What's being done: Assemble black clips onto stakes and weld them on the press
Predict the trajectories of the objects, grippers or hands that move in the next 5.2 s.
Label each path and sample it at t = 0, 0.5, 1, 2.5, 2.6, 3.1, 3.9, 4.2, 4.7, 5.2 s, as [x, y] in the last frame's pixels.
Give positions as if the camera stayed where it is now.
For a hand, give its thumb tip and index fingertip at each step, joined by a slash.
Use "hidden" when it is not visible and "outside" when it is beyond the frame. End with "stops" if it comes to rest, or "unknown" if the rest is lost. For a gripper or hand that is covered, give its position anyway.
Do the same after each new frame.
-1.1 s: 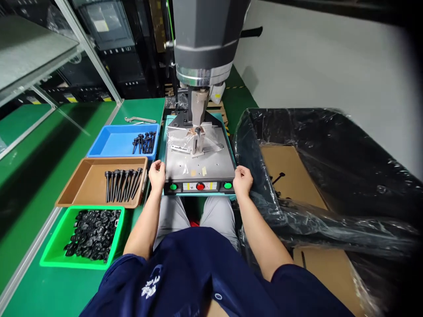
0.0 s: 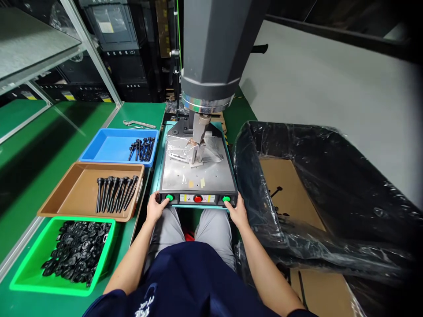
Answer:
black stake with round clip: [197, 151] [197, 151] [197, 151] [197, 151] [197, 151] [196, 148] [197, 183] [198, 227] [200, 213] [190, 210]
clear plastic film: [195, 151] [195, 151] [195, 151] [191, 158] [191, 157] [188, 157] [191, 160] [189, 161] [195, 160] [195, 160]
left hand: [168, 199]/[161, 192] [165, 192]/[159, 188] [171, 178]/[164, 170] [176, 175]/[176, 178] [174, 175]/[175, 177] [179, 173]/[179, 175] [177, 177]/[176, 178] [176, 181]/[175, 182] [171, 191]/[168, 188] [190, 211]/[190, 202]
right hand: [226, 201]/[235, 191] [226, 200]/[235, 190] [227, 200]/[235, 190] [187, 167]/[187, 158] [192, 160]/[194, 151] [196, 142]/[197, 138] [197, 170]/[197, 173] [187, 207]/[188, 209] [200, 204]/[198, 197] [182, 218]/[194, 206]

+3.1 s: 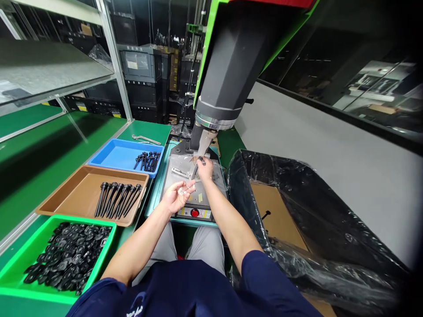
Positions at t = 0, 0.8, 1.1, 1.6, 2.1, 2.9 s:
black stake with round clip: [199, 165] [198, 196] [196, 239] [203, 220] [195, 211] [186, 209]
left hand: [184, 183]/[184, 184] [181, 187]/[180, 188] [178, 191]/[177, 192] [173, 201]/[169, 198] [193, 217]/[192, 210] [187, 221]/[187, 219]
right hand: [199, 159]/[200, 156] [198, 184]/[198, 186] [186, 218]/[186, 221] [201, 213]/[198, 208] [189, 219]/[199, 210] [182, 215]/[187, 208]

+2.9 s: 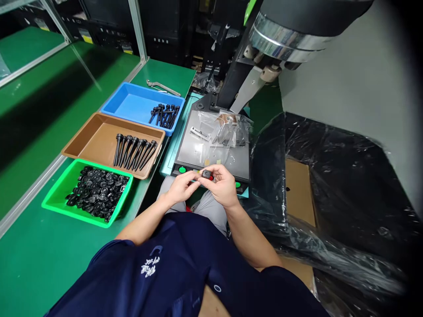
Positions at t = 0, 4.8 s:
black stake with round clip: [207, 174] [362, 275]
left hand: [203, 185]/[202, 183] [208, 204]/[208, 201]
right hand: [199, 178]/[204, 172] [332, 253]/[334, 258]

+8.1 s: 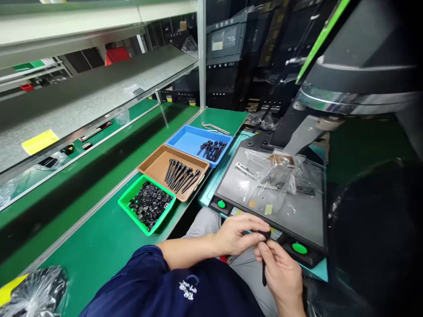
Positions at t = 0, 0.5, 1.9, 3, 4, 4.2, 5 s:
black stake with round clip: [264, 251] [276, 258] [253, 202] [286, 163] [280, 163] stops
left hand: [264, 237]/[270, 231] [256, 221]/[258, 213] [251, 196]/[245, 175] [266, 202]/[260, 175] [262, 199]/[260, 177] [258, 204]/[257, 182] [249, 212]/[244, 188]

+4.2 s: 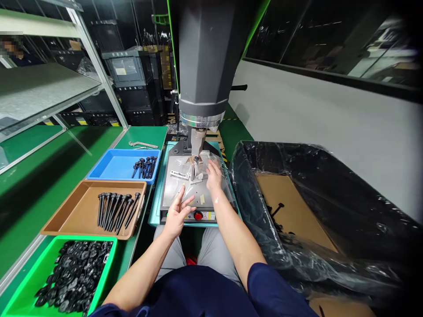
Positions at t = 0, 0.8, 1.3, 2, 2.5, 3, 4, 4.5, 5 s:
left hand: [190, 206]/[185, 188] [188, 216]/[178, 196] [190, 214]/[181, 195] [187, 215]/[179, 197] [177, 211]/[174, 202] [167, 220]/[158, 211] [168, 218]/[161, 209] [168, 213]/[165, 205] [177, 178]/[175, 177]

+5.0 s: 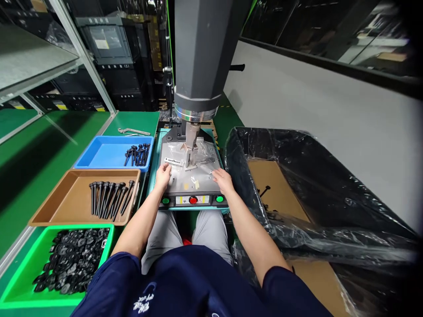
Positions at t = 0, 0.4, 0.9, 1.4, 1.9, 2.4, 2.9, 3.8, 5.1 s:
black stake with round clip: [188, 157] [188, 157] [188, 157] [188, 157] [188, 157] [189, 154] [190, 152] [193, 183] [188, 201]
left hand: [171, 165]/[170, 163] [173, 161]/[170, 160] [160, 163]/[165, 164] [168, 181]/[172, 175] [181, 171]/[186, 165] [183, 166]/[187, 158] [183, 160]/[186, 153] [181, 171]/[185, 165] [187, 208]/[189, 206]
right hand: [212, 170]/[216, 166] [210, 170]/[213, 166] [219, 167]/[220, 163] [217, 167]/[220, 162] [208, 175]/[209, 176] unknown

